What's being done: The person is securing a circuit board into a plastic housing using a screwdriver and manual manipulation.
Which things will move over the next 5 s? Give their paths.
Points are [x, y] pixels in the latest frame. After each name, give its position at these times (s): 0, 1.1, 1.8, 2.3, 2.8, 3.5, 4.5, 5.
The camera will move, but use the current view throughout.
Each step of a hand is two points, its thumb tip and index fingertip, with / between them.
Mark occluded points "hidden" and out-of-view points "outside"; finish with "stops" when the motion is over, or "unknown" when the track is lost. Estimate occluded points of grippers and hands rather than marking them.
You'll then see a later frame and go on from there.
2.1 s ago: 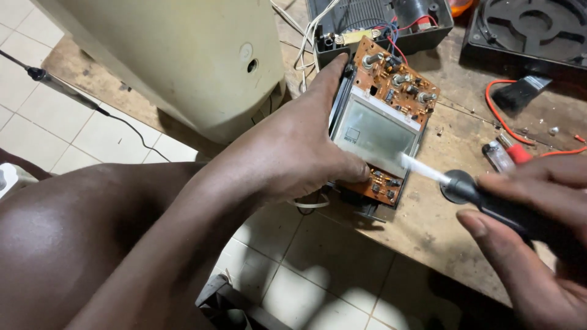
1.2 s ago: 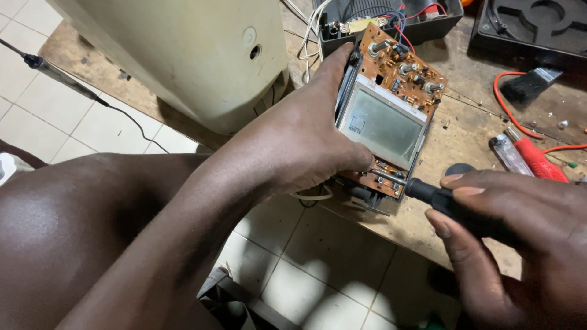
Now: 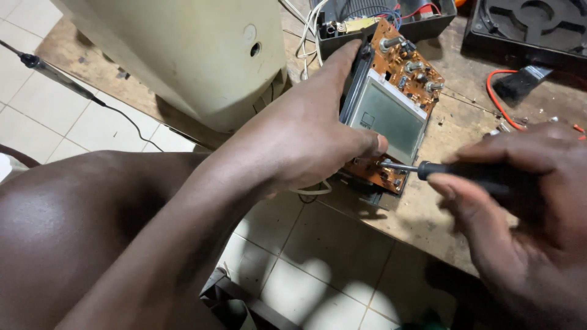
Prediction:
black-handled screwdriver: [454, 172] [459, 169] [460, 171] [458, 180] [465, 176] [507, 131] [527, 139] hidden
black radio chassis with display panel: [389, 116] [388, 116] [391, 116] [393, 116] [397, 116] [399, 118] [429, 106] [472, 120]
left hand: [378, 146]/[390, 60] [380, 143]/[383, 58] [383, 144]/[385, 54] [390, 146]/[367, 38] [393, 146]/[393, 62] [400, 135]/[366, 35] [470, 126]/[434, 32] [467, 99]/[447, 52]
right hand: [440, 178]/[461, 154] [452, 167]/[491, 148] [455, 176]/[475, 156] [450, 191]/[472, 163] [449, 183]/[469, 166] [509, 149]/[511, 123] [437, 186]/[459, 109] [485, 165]/[473, 109]

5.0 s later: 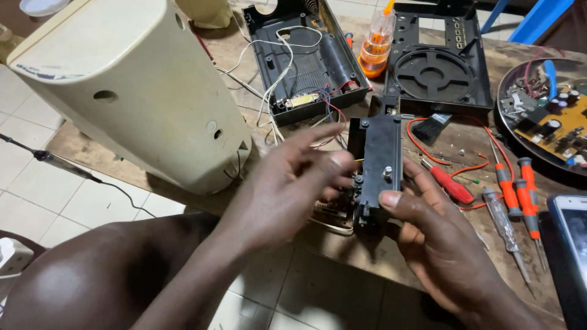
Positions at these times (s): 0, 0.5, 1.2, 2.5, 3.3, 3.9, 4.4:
black radio chassis with display panel: [379, 165] [385, 161] [399, 156] [388, 158] [387, 156] [392, 154] [400, 151]
green circuit board: [334, 204] [332, 187] [334, 187] [322, 169] [326, 186] [328, 168] [331, 164]
left hand: [344, 159]/[342, 124] [303, 206]/[298, 157] [295, 183]/[292, 175] [316, 130]/[325, 128] [336, 170]/[333, 166] [302, 198]/[314, 182] [332, 214]/[309, 200]
right hand: [388, 198]/[384, 156] [397, 195]/[393, 147] [415, 192]/[388, 146] [401, 187]/[373, 148] [410, 180]/[381, 154] [413, 180]/[389, 151] [424, 172]/[395, 151]

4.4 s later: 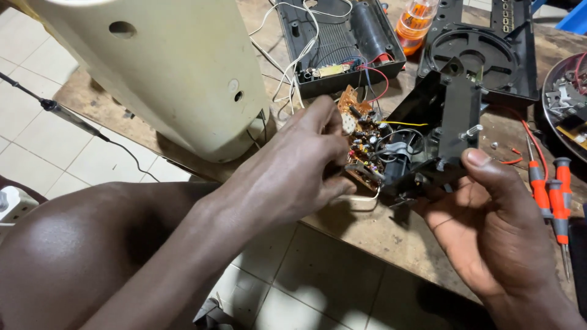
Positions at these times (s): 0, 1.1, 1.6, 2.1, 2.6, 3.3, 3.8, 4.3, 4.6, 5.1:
black radio chassis with display panel: [442, 130] [453, 128] [462, 121] [466, 117] [459, 109] [399, 122] [398, 123] [384, 131] [382, 132] [380, 138]
green circuit board: [360, 139] [398, 111] [415, 107] [424, 121] [424, 126] [380, 135] [394, 129] [379, 138] [377, 144] [376, 148]
left hand: [356, 192]/[333, 175] [388, 152]/[391, 96] [393, 165]/[410, 93] [405, 171]/[428, 126] [403, 154]/[355, 115] [368, 120]/[319, 111] [369, 128]/[341, 99] [365, 142]/[350, 101] [362, 152]/[346, 97] [349, 146]/[342, 106]
right hand: [469, 155]/[434, 131] [478, 154]/[436, 118] [496, 151]/[451, 105] [489, 156]/[439, 116] [515, 162]/[446, 118] [454, 160]/[429, 139] [436, 166]/[433, 136] [406, 191]/[408, 151] [405, 189]/[404, 166] [397, 203]/[398, 172]

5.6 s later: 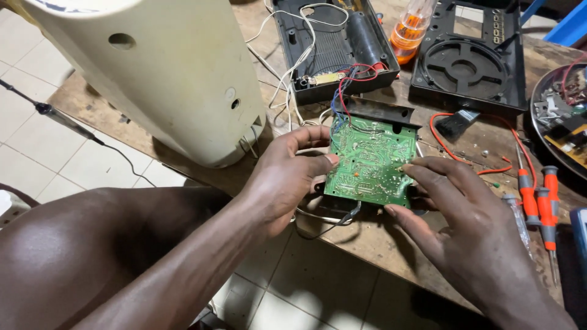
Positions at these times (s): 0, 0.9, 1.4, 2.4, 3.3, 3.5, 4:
black radio chassis with display panel: [374, 151] [382, 148] [381, 149] [385, 156] stops
green circuit board: [371, 161] [380, 156] [384, 157] [394, 146] [393, 137] [396, 136] [403, 146]
black cable with taped joint: [350, 215] [350, 215] [353, 217] [437, 208] [423, 206] [426, 200] [437, 211]
left hand: [339, 162]/[340, 139] [352, 154]/[335, 132] [357, 156]/[344, 135] [376, 173]/[343, 115] [360, 146]/[348, 125] [360, 146]/[340, 144] [350, 147]/[351, 153]
right hand: [393, 210]/[405, 169] [413, 218]/[391, 180] [376, 222]/[373, 206] [457, 202]/[450, 192] [438, 194]/[433, 190] [440, 193]/[435, 185] [449, 202]/[445, 204]

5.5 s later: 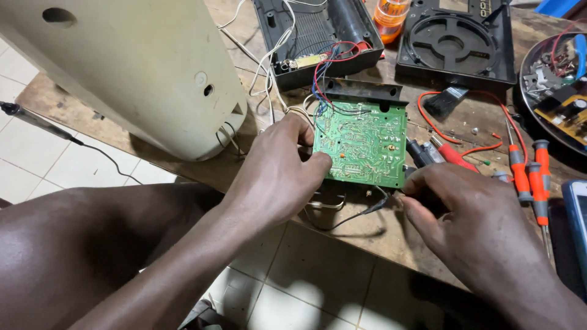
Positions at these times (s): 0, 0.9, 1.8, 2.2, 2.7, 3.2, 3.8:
green circuit board: [360, 144] [367, 142] [374, 136] [382, 133] [377, 139] [370, 139] [363, 139]
black cable with taped joint: [376, 205] [376, 194] [425, 186] [419, 176] [435, 112] [428, 63] [417, 79]
left hand: [318, 155]/[306, 152] [362, 193]/[356, 164] [353, 176]/[357, 170] [358, 171]/[383, 144] [354, 176]/[381, 157] [355, 191]/[378, 158] [350, 186]/[367, 161]
right hand: [404, 204]/[412, 198] [374, 206]/[376, 220] [422, 176]/[420, 166] [426, 154]/[428, 146] [439, 123]/[428, 112] [441, 74]/[437, 53] [436, 92]/[440, 77]

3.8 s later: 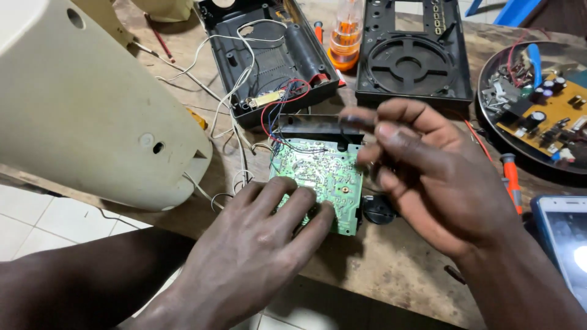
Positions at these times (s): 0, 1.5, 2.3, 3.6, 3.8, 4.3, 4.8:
black radio chassis with display panel: [321, 160] [321, 160] [321, 160] [348, 175] [355, 177] [382, 184] [382, 184]
green circuit board: [316, 183] [319, 187] [323, 180] [327, 177] [328, 177] [328, 179] [331, 184]
black cable with taped joint: [360, 122] [427, 124] [514, 114] hidden hidden hidden [416, 226]
left hand: [308, 233]/[323, 206] [307, 240]/[318, 216] [298, 222]/[331, 184] [305, 211]/[323, 182] [301, 211]/[328, 189] [300, 211]/[329, 185] [302, 219]/[333, 196]
right hand: [379, 134]/[382, 118] [447, 149]/[424, 127] [514, 152]/[507, 79] [365, 181]/[376, 187] [371, 169]/[378, 169] [374, 199]/[374, 200] [422, 160]/[421, 171]

